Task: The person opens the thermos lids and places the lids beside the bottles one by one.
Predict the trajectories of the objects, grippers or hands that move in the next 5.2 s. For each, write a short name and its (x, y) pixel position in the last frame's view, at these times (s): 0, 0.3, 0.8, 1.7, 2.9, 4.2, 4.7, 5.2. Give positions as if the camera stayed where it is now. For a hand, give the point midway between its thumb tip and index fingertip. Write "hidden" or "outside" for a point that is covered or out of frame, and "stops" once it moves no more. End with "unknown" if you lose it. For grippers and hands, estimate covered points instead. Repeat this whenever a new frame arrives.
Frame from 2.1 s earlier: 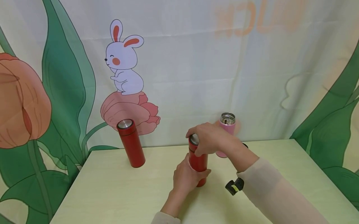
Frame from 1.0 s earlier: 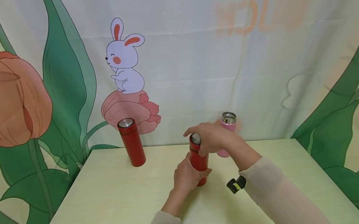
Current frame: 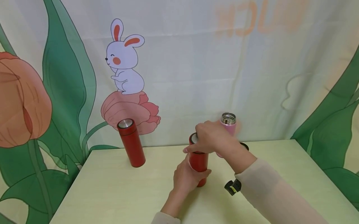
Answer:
red thermos lid with steel top: (195, 140) (194, 140) (194, 140) (194, 141) (199, 133) (214, 136) (219, 149) (219, 159)
right hand: (188, 143) (189, 142) (189, 143) (190, 141) (191, 133) (201, 135) (206, 144) (206, 153)

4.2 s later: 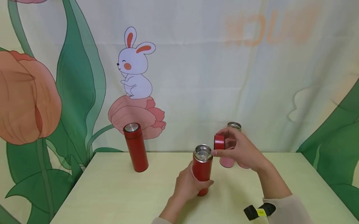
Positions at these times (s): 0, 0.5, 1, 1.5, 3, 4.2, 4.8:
red thermos bottle: (203, 172) (202, 172) (202, 172) (202, 172) (202, 171) (192, 153) (189, 147)
red thermos lid with steel top: (219, 142) (224, 157) (223, 166) (223, 172) (220, 182) (210, 166) (203, 159)
left hand: (200, 164) (200, 165) (200, 166) (200, 165) (197, 170) (189, 153) (186, 147)
right hand: (207, 141) (210, 151) (211, 160) (212, 166) (210, 176) (202, 160) (197, 154)

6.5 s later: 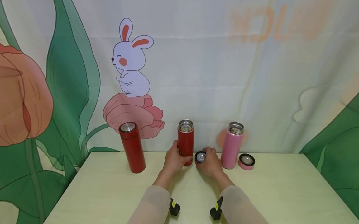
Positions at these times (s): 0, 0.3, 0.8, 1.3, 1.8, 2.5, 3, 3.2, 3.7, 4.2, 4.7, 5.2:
red thermos bottle: (134, 151) (134, 151) (134, 151) (134, 151) (134, 151) (134, 151) (133, 150) (133, 150) (134, 151) (138, 156) (144, 161) (151, 164)
red thermos lid with steel top: (128, 129) (128, 129) (128, 129) (128, 129) (128, 129) (128, 129) (128, 129) (128, 129) (129, 130) (132, 133) (139, 138) (147, 141)
left hand: (183, 145) (181, 145) (174, 151) (165, 159) (148, 162) (130, 153) (135, 146) (135, 146) (135, 146) (139, 150) (144, 155) (151, 158)
right hand: (194, 152) (195, 153) (195, 154) (183, 158) (163, 160) (146, 156) (142, 156) (142, 156) (143, 156) (147, 155) (150, 158) (155, 161)

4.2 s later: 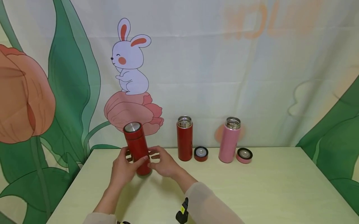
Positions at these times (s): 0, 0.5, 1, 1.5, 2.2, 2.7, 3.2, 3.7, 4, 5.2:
red thermos bottle: (139, 152) (145, 156) (152, 160) (163, 163) (181, 165) (194, 168) (196, 172) (198, 173) stops
red thermos lid with steel top: (133, 130) (140, 135) (147, 138) (160, 140) (180, 142) (194, 145) (196, 150) (198, 153) stops
left hand: (140, 147) (145, 151) (152, 154) (162, 156) (179, 159) (190, 161) (192, 164) (194, 166) (195, 166) (197, 165)
right hand: (147, 151) (150, 154) (156, 157) (165, 159) (181, 162) (190, 164) (191, 167) (193, 169) (194, 171) (193, 155)

